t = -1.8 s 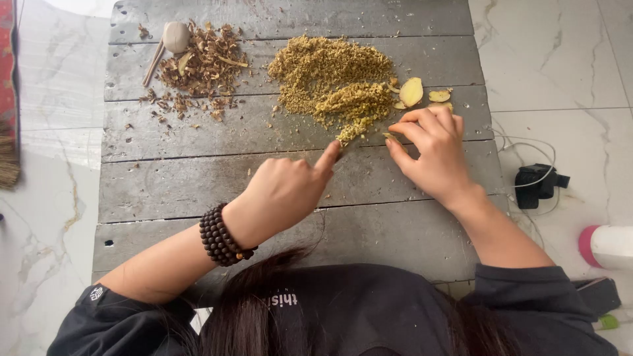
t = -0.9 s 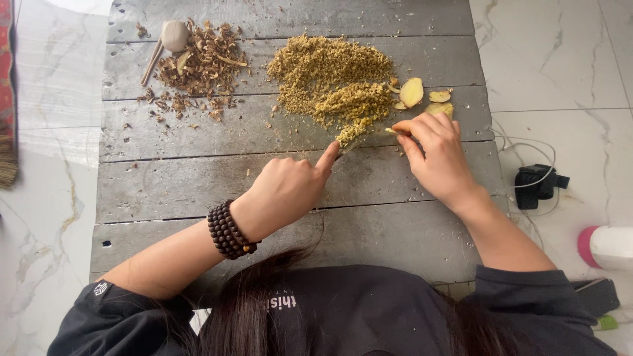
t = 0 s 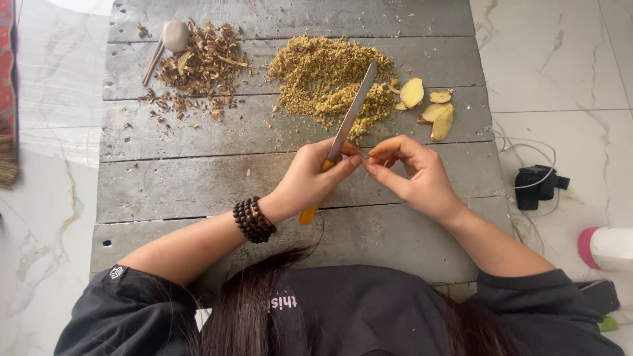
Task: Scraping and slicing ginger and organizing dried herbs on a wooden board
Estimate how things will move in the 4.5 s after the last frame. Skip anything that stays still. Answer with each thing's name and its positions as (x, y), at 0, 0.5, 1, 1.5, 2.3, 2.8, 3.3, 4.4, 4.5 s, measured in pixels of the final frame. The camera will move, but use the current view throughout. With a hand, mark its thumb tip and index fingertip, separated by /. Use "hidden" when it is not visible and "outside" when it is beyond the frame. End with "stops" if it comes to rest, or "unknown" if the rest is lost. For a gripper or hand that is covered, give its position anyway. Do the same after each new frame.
left hand: (357, 158)/(359, 155) (354, 164)/(354, 166) (353, 161)/(352, 163) (357, 173)/(356, 169) stops

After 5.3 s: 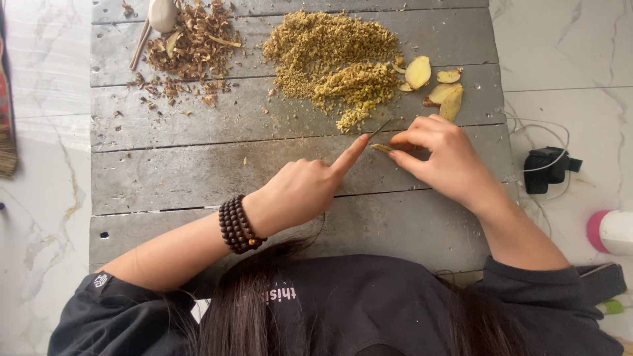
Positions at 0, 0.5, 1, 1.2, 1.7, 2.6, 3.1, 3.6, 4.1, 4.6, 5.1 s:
knife with yellow handle: (354, 155) (352, 174) (352, 174) (352, 175) (350, 173) (344, 174) (339, 171) (345, 176) (342, 171) (349, 172) (351, 174)
left hand: (327, 181)/(361, 139) (326, 188)/(369, 152) (326, 188)/(369, 151) (327, 187)/(368, 151) (324, 187)/(366, 150) (327, 189)/(371, 154) (325, 186)/(363, 148) (325, 186)/(367, 150) stops
right hand: (395, 152)/(392, 142) (392, 157)/(385, 150) (390, 159)/(384, 152) (390, 158)/(384, 151) (389, 166)/(383, 153) (391, 168)/(385, 154) (388, 172)/(383, 155) stops

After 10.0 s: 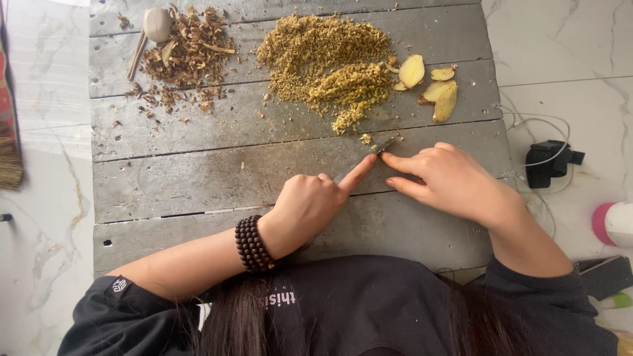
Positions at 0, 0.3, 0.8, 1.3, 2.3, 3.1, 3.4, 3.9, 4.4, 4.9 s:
right hand: (391, 180)/(383, 160) (393, 180)/(383, 159) (390, 181)/(384, 161) (394, 183)/(384, 158) (396, 182)/(390, 164) (399, 188)/(386, 158) (399, 191)/(389, 160) (392, 184)/(384, 158) stops

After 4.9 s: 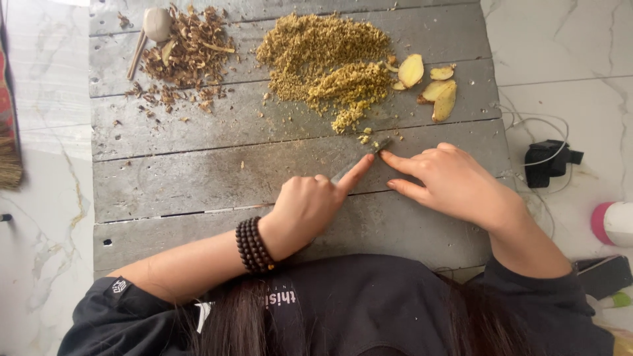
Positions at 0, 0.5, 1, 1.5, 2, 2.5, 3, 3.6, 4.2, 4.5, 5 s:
right hand: (391, 185)/(384, 159) (392, 184)/(384, 158) (392, 183)/(384, 158) (391, 185)/(387, 160) (392, 185)/(383, 156) (393, 187)/(382, 152) (393, 185)/(383, 152) (394, 178)/(383, 150) (399, 173)/(392, 148) (394, 180)/(382, 154) (401, 174)/(390, 150)

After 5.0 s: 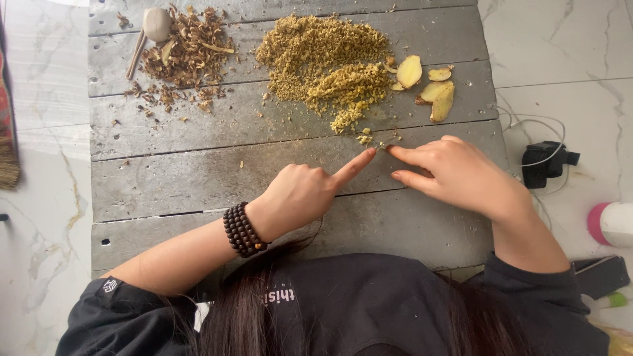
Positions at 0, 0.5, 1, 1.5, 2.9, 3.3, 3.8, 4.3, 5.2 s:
knife with yellow handle: (348, 172) (350, 175) (347, 174) (347, 180) (347, 180) (349, 180) (348, 180) (342, 167) (337, 146)
thin strip of ginger: (383, 145) (381, 147) (380, 145) (382, 149) (383, 151) (383, 151) (383, 151) (366, 133) hidden
long oval ginger slice: (442, 102) (442, 102) (442, 102) (442, 102) (442, 101) (442, 102) (447, 102) (408, 115) (399, 125)
left hand: (321, 184)/(369, 150) (323, 186)/(370, 153) (323, 186)/(367, 152) (329, 191)/(373, 159) (330, 189)/(372, 159) (331, 188)/(373, 158) (327, 189)/(371, 158) (323, 180)/(358, 143) (319, 160)/(355, 116)
right hand: (399, 174)/(388, 150) (392, 182)/(389, 152) (398, 183)/(392, 154) (396, 182)/(389, 152) (433, 128)/(449, 104) (432, 125)/(448, 97) (455, 110)/(446, 103) (431, 112)/(420, 103) (421, 118)/(404, 111)

